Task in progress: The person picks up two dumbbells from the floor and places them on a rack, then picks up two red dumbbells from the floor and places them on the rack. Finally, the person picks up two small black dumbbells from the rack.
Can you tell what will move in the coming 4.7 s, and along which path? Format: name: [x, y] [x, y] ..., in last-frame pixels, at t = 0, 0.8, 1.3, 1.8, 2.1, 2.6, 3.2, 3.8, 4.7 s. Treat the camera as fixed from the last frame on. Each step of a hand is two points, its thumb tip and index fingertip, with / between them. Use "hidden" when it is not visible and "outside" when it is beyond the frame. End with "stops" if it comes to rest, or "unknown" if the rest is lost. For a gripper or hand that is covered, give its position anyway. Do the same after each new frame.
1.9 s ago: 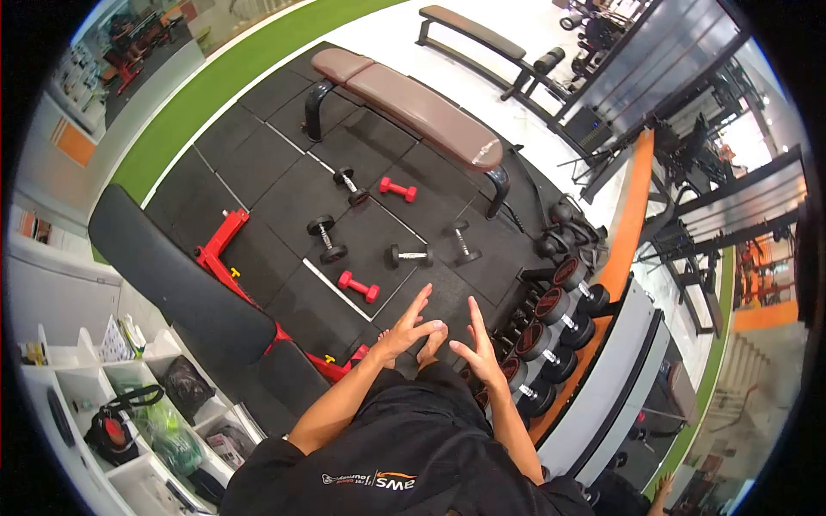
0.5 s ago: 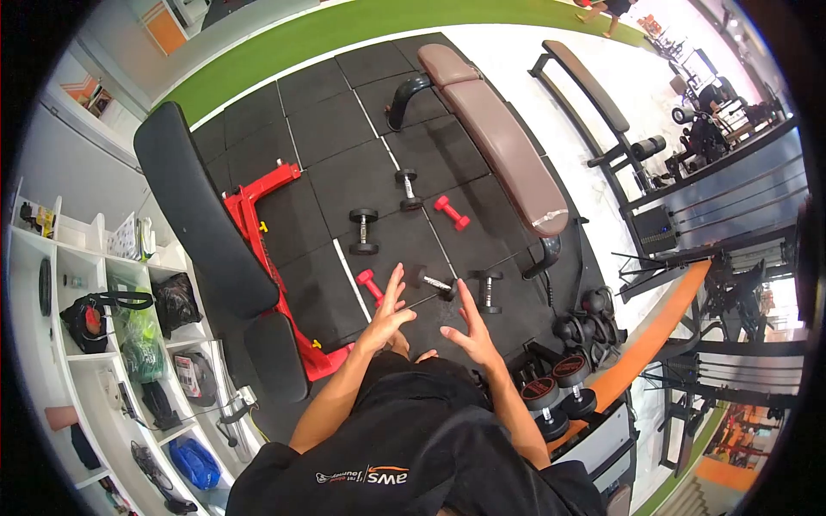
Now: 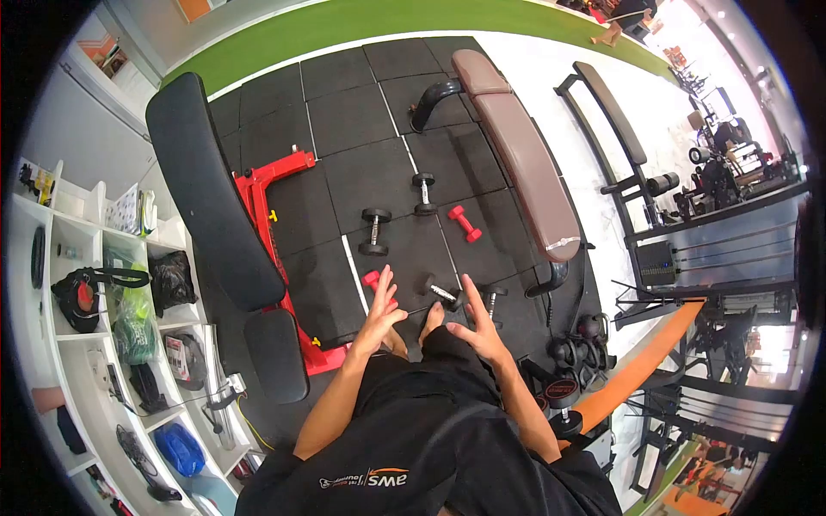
red hex dumbbell: [374, 284] [374, 284] [374, 284] [374, 284] [374, 284] [378, 290] [378, 289] [403, 267] [411, 251]
left hand: [404, 316]/[386, 267] [435, 281]/[401, 251] [424, 275]/[388, 260] [388, 274]/[368, 279] [386, 278]/[367, 284] [383, 284]/[377, 285] [381, 283]/[380, 285] [408, 265]/[407, 267] [417, 247]/[412, 249]
right hand: [449, 329]/[468, 278] [477, 272]/[478, 226] [455, 273]/[452, 231] [410, 278]/[405, 247] [405, 274]/[399, 249] [407, 263]/[400, 238] [406, 257]/[399, 233] [421, 249]/[421, 223] [455, 223]/[462, 213]

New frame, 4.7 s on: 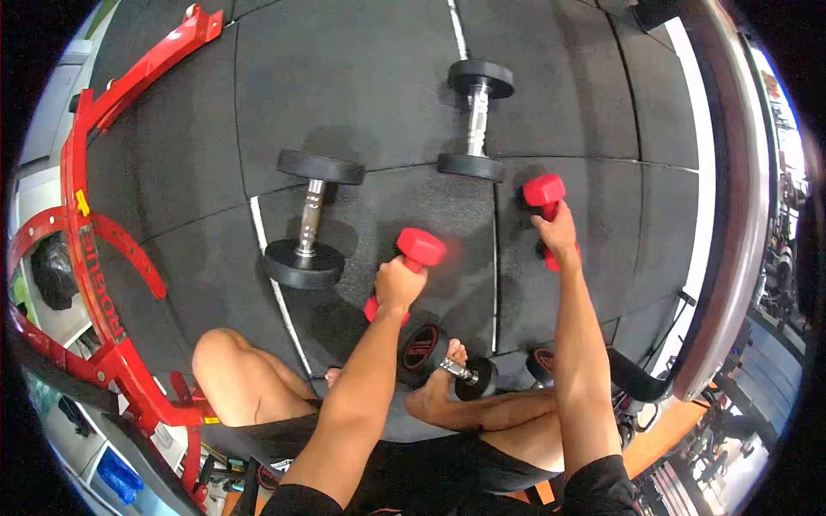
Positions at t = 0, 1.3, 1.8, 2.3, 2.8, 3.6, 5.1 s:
red hex dumbbell: [404, 275] [404, 275] [401, 280] [344, 402] [306, 447] hidden hidden
red hex dumbbell: [552, 222] [478, 263] [479, 264] [481, 266] [443, 302] hidden hidden
left hand: [422, 266]/[409, 263] [421, 267]/[409, 265] [420, 273]/[408, 271] [369, 389]/[361, 388] [331, 438]/[325, 439] unknown
right hand: [534, 217]/[554, 195] [459, 252]/[467, 250] [461, 251]/[474, 250] [459, 257]/[477, 254] [428, 288]/[435, 295] unknown

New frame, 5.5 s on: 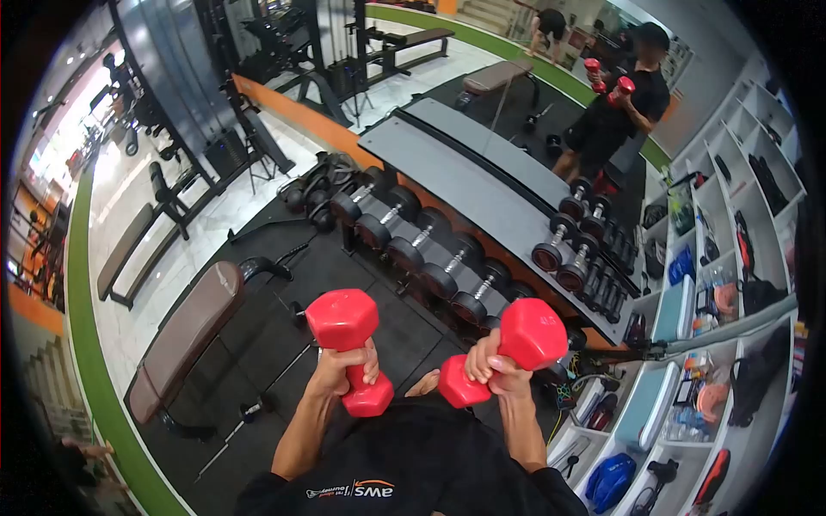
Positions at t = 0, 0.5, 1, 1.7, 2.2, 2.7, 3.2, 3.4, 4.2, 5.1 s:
red hex dumbbell: [355, 361] [419, 354] [453, 346] [515, 257] [512, 200] [494, 165] [490, 167] [487, 170] [486, 174] [510, 195]
red hex dumbbell: [497, 359] [576, 400] [565, 406] [607, 298] [595, 239] [568, 214] [548, 206] [543, 205] [537, 212] [534, 216]
left hand: [370, 355]/[365, 353] [436, 359]/[431, 354] [467, 354]/[463, 350] [528, 263]/[519, 264] [524, 206]/[515, 207] [504, 170]/[499, 170] [499, 173]/[496, 171] [495, 177]/[495, 174] [495, 178]/[495, 176] [521, 196]/[518, 197]
right hand: [493, 360]/[495, 361] [578, 402]/[574, 405] [559, 405]/[558, 407] [600, 296]/[600, 296] [588, 234]/[588, 243] [555, 206]/[558, 211] [539, 197]/[542, 198] [538, 197]/[539, 197] [532, 203]/[532, 207] [531, 207]/[530, 210]

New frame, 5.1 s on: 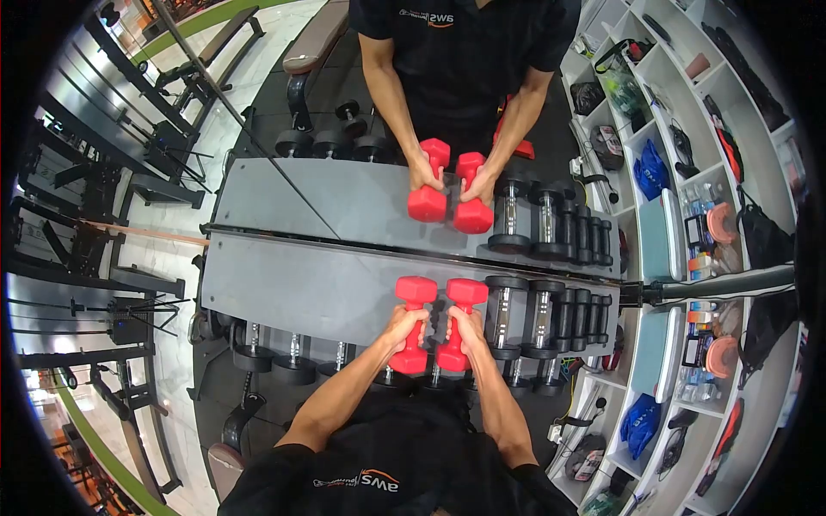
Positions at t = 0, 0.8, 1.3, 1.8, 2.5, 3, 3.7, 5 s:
red hex dumbbell: [412, 325] [424, 314] stops
left hand: [427, 315]/[424, 320] [439, 303]/[437, 308] [444, 301]/[442, 306] [444, 301]/[441, 305] [444, 297]/[443, 304] [442, 295]/[435, 298] [433, 330]/[412, 305] [420, 407]/[414, 381]
right hand: [449, 310]/[450, 315] [451, 300]/[453, 305] [451, 299]/[454, 305] [452, 297]/[454, 305] [453, 297]/[453, 304] [452, 297]/[453, 306] [454, 302]/[465, 300] [459, 425]/[470, 381]

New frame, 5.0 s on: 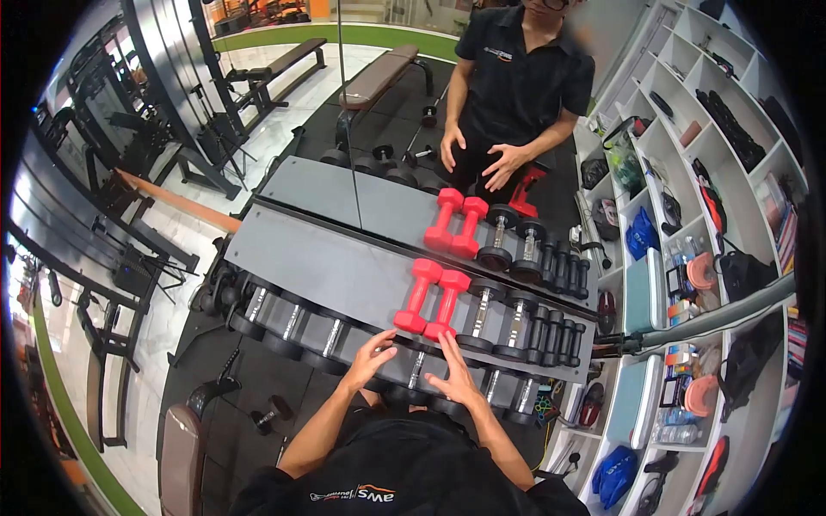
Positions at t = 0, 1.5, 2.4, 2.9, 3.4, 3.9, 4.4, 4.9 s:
left hand: [395, 351]/[395, 332] [289, 488]/[275, 472] outside outside outside outside outside outside
right hand: [427, 378]/[442, 334] [307, 486]/[276, 457] outside outside outside outside outside outside

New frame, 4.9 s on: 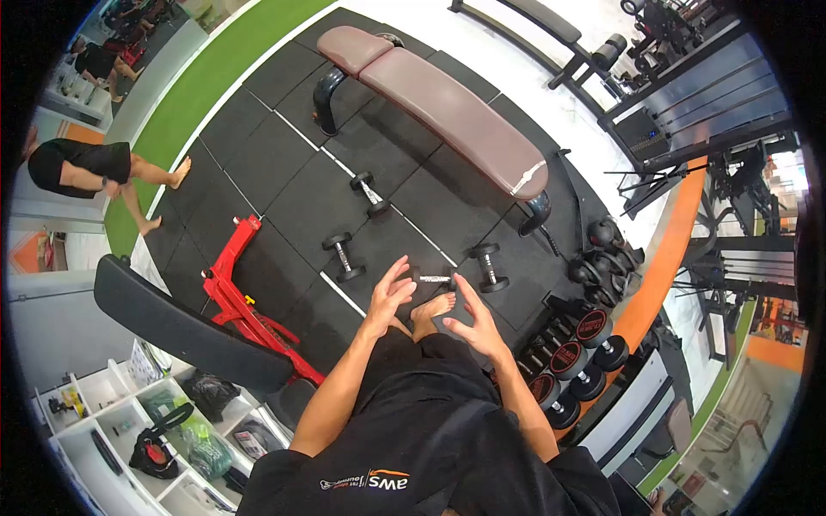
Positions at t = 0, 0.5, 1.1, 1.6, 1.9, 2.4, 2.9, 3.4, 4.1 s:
small black dumbbell with chrome handle: [434, 279] [434, 279] [434, 279] [434, 279] [434, 279] [434, 279] [436, 264] [437, 238] [438, 223]
left hand: [412, 284]/[404, 258] [428, 255]/[421, 233] [430, 220]/[426, 197] [433, 238]/[438, 212] [430, 251]/[444, 229] [427, 240]/[439, 221] [428, 229]/[441, 211] [423, 214]/[430, 195] [410, 202]/[412, 186]
right hand: [446, 324]/[457, 278] [447, 280]/[465, 248] [442, 246]/[466, 233] [451, 252]/[455, 253] [453, 259]/[447, 270] [449, 264]/[442, 275] [448, 253]/[442, 259] [441, 225]/[437, 229] [443, 212]/[441, 215]

